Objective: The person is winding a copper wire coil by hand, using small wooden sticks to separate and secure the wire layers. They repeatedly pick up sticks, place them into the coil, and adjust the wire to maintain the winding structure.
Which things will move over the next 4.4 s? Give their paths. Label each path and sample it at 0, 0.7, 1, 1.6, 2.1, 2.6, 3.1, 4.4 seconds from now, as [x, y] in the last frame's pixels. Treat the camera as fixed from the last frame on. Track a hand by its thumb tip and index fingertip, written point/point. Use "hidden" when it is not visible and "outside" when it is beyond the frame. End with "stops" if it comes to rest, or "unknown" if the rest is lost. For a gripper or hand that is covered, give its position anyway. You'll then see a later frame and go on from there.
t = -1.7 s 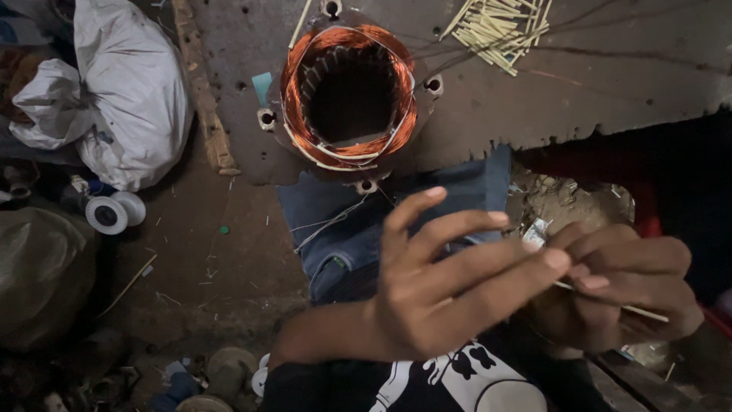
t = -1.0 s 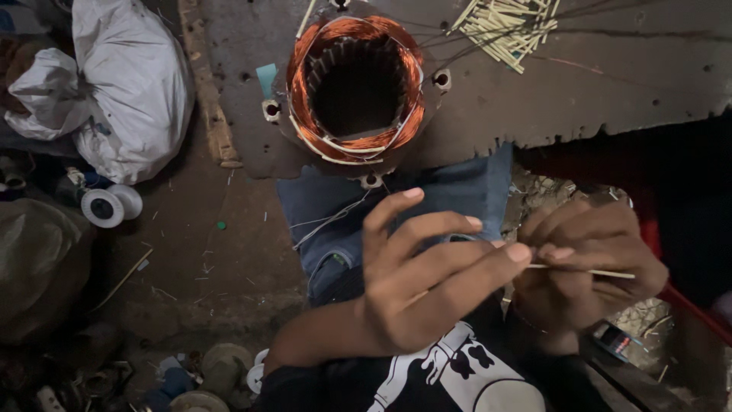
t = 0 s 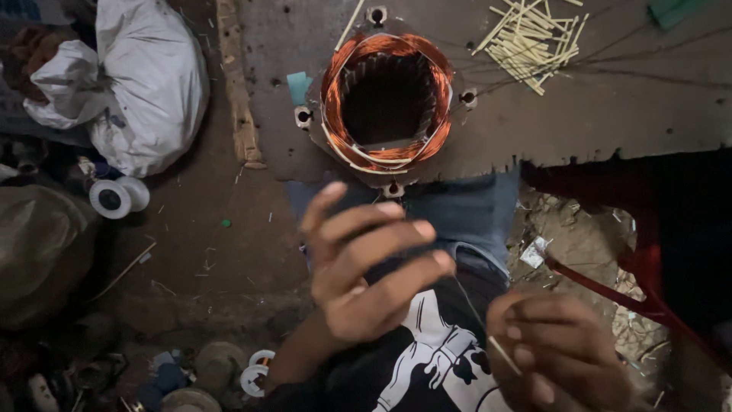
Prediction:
thin cream sleeve stick: [509, 360] [562, 390] [569, 351] [585, 370] [599, 388] [568, 307] [519, 298] [520, 381]
thin copper lead wire: [469, 302] [421, 218] [408, 214] [404, 217] [405, 220] [396, 196] [392, 207] [418, 231]
left hand: [451, 269]/[442, 260] [539, 354]/[554, 357] [529, 355]/[548, 355] [521, 348]/[540, 335] [544, 362]/[572, 374] [496, 287]/[507, 280] [471, 297]/[465, 285] [505, 341]/[510, 349]
right hand: [509, 365]/[516, 350] [553, 364]/[559, 340] [593, 384]/[594, 352] [558, 340]/[567, 325] [546, 354]/[553, 341] [532, 297]/[536, 281] [520, 294]/[535, 284] [528, 351]/[534, 341]

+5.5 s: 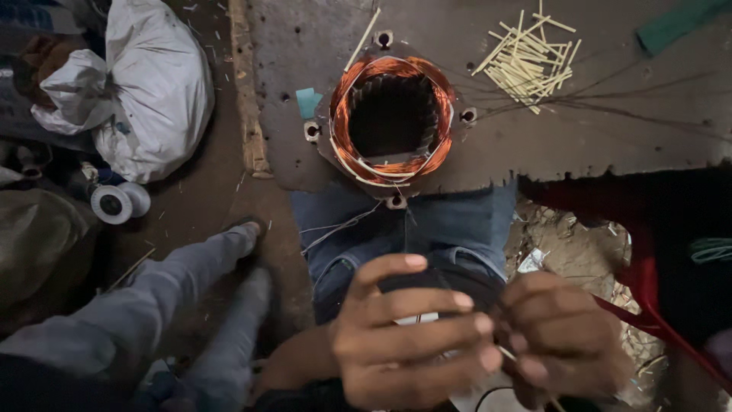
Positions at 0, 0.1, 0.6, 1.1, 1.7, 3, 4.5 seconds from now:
thin cream sleeve stick: [527, 371] [520, 381] [534, 379] [494, 344] [485, 364] [460, 326] hidden
thin copper lead wire: [417, 232] [432, 253] [407, 228] [399, 226] [404, 244] [411, 233] hidden
left hand: [466, 367]/[483, 357] [504, 377]/[504, 384] [523, 367]/[519, 357] [465, 311]/[460, 318] [473, 353]/[476, 359] [433, 277]/[436, 288] [450, 206]/[454, 180]
right hand: [512, 381]/[529, 362] [530, 388]/[550, 370] [517, 380]/[529, 351] [500, 363]/[523, 355] [482, 383]/[496, 369] [496, 377]/[495, 365] [447, 242]/[442, 239]

